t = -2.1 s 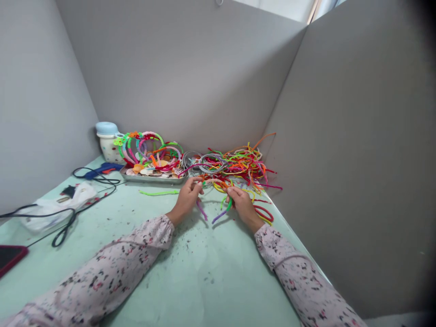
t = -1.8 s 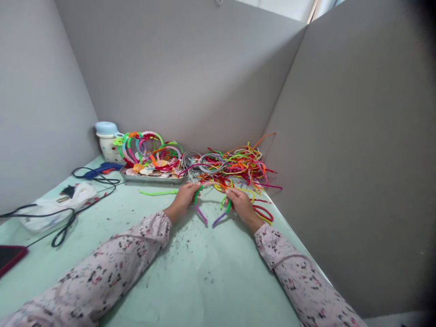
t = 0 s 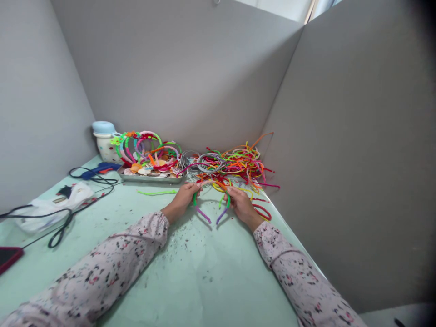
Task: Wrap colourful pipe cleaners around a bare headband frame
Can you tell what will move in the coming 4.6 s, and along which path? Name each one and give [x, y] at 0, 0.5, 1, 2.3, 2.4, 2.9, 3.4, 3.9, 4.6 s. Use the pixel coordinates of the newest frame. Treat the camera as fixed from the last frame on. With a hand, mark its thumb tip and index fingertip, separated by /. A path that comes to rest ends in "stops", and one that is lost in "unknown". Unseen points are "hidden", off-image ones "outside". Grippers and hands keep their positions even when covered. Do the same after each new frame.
multicoloured fuzzy headband: [212, 183] [211, 187] [209, 190] [218, 171] [216, 169] [215, 164] [214, 165] [213, 163] [211, 161]
left hand: [202, 185]/[201, 192] [205, 188]/[206, 190] [208, 191]/[208, 190] [214, 198]/[212, 201] [213, 195]/[211, 198] [216, 196]/[213, 198] [216, 198]/[213, 199] [216, 199]/[213, 198] [216, 198]/[211, 195]
right hand: [228, 189]/[225, 194] [224, 193]/[218, 192] [221, 196]/[216, 194] [234, 185]/[231, 181] [233, 185]/[230, 180] [219, 192]/[218, 192] [220, 192]/[218, 190] [215, 195]/[215, 199] [215, 194]/[214, 196]

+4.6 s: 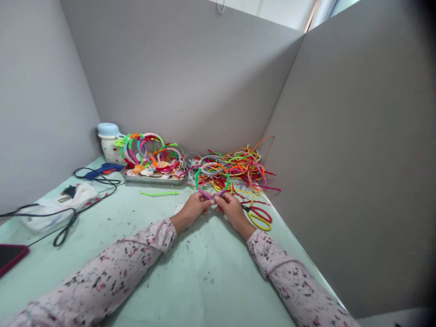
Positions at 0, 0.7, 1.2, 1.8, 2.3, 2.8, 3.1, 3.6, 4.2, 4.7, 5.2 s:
multicoloured fuzzy headband: [213, 163] [219, 169] [224, 167] [211, 179] [209, 178] [210, 185] [212, 183] [210, 186] [207, 192] [204, 196] [204, 196]
left hand: [217, 201]/[213, 197] [218, 207]/[215, 194] [219, 203]/[221, 200] [204, 180]/[206, 186] [202, 178]/[202, 185] [207, 184]/[206, 191] [199, 181]/[206, 187] [202, 187]/[203, 192] [198, 182]/[203, 190] [187, 179]/[193, 187] [187, 180]/[190, 190]
right hand: [216, 197]/[215, 199] [214, 201]/[209, 201] [217, 199]/[216, 202] [208, 214]/[210, 218] [209, 211]/[208, 212] [221, 192]/[218, 198] [227, 191]/[223, 193] [224, 194]/[220, 196] [219, 199]/[217, 202] [235, 191]/[232, 190] [255, 183]/[254, 179]

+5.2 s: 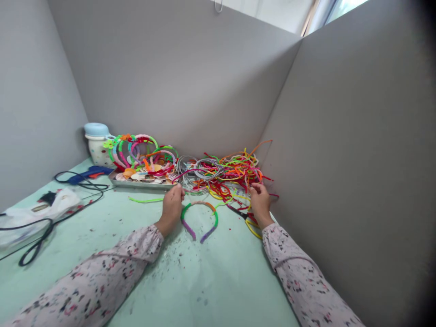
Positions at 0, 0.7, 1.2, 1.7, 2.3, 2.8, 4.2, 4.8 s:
red pipe cleaner: hidden hidden hidden hidden hidden [240, 204] [232, 216] [221, 200]
left hand: [181, 185]/[184, 196] [183, 185]/[185, 197] [187, 184]/[188, 197] [184, 186]/[187, 198] [184, 187]/[188, 198] [188, 190]/[190, 201] [197, 194]/[198, 202] [216, 196]/[218, 198]
right hand: [253, 188]/[252, 184] [222, 190]/[221, 191] [230, 188]/[225, 190] [235, 177]/[232, 180] [243, 187]/[242, 189] [243, 203]/[238, 204] [245, 200]/[243, 196] [222, 219]/[217, 217]

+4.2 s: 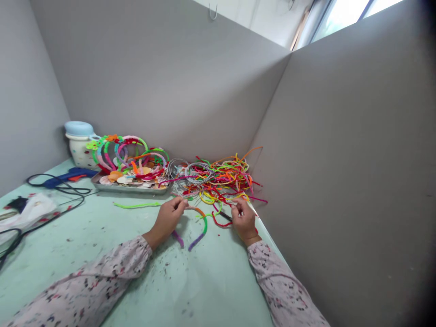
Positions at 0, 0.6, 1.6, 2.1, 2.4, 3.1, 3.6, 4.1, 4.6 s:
red pipe cleaner: [221, 223] [210, 206] [214, 216] [214, 215] [214, 212] [208, 183] [214, 200] [223, 209] [226, 212]
left hand: [187, 200]/[187, 209] [206, 202]/[208, 204] [207, 195]/[205, 193] [213, 206]/[213, 201] [208, 202]/[210, 202] [184, 183]/[184, 183] [195, 203]/[196, 204] [199, 215]/[200, 215] [201, 224]/[203, 227]
right hand: [234, 207]/[232, 202] [211, 226]/[206, 224] [222, 210]/[219, 208] [220, 211]/[219, 213] [213, 217]/[216, 217] [240, 206]/[234, 199] [217, 211]/[222, 196] [206, 223]/[204, 215] [207, 219]/[205, 218]

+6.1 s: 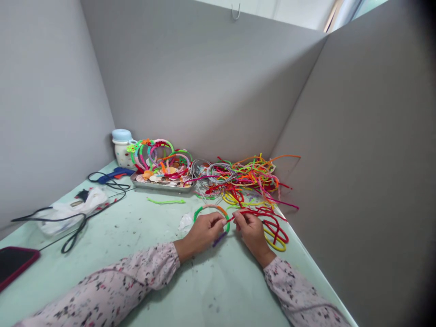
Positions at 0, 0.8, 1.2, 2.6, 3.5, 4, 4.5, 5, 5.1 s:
red pipe cleaner: [254, 212] [258, 208] [257, 210] [253, 202] [252, 200] [241, 204] [242, 206] [244, 207] [245, 207]
left hand: [225, 220]/[225, 230] [223, 218]/[223, 227] [230, 226]/[228, 224] [230, 232]/[233, 225] [231, 236]/[235, 225] [231, 239]/[231, 233] [229, 236]/[229, 238] [230, 235]/[232, 233] [230, 234]/[232, 232]
right hand: [236, 213]/[235, 223] [240, 208]/[238, 219] [234, 212]/[235, 224] [239, 209]/[241, 220] [244, 207]/[243, 217] [232, 217]/[234, 226] [236, 214]/[235, 223] [243, 209]/[240, 215] [246, 207]/[242, 212]

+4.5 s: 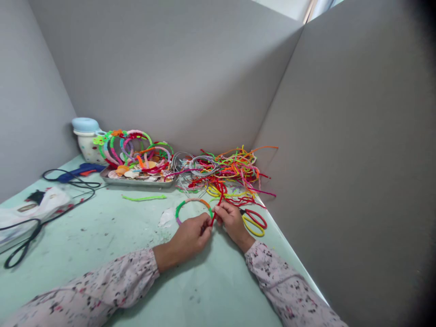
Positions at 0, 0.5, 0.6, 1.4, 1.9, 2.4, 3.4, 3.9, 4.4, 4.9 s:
red pipe cleaner: [221, 198] [222, 198] [223, 198] [228, 197] [232, 197] [233, 197] [227, 197] stops
orange pipe cleaner: hidden hidden hidden hidden hidden hidden [236, 164] [230, 165] [244, 146] [261, 119]
left hand: [209, 228]/[210, 230] [210, 227]/[213, 225] [210, 226]/[213, 224] [212, 228]/[215, 221] [210, 222]/[214, 218] [209, 221]/[213, 216] [210, 221]/[213, 218] [209, 223]/[212, 224] stops
right hand: [216, 206]/[216, 215] [224, 201]/[221, 207] [227, 199]/[223, 204] [233, 194]/[231, 197] [238, 191]/[236, 194] [243, 188]/[243, 192] [245, 174]/[244, 176] [227, 168]/[230, 167] [242, 138]/[242, 142] [259, 113]/[256, 115]

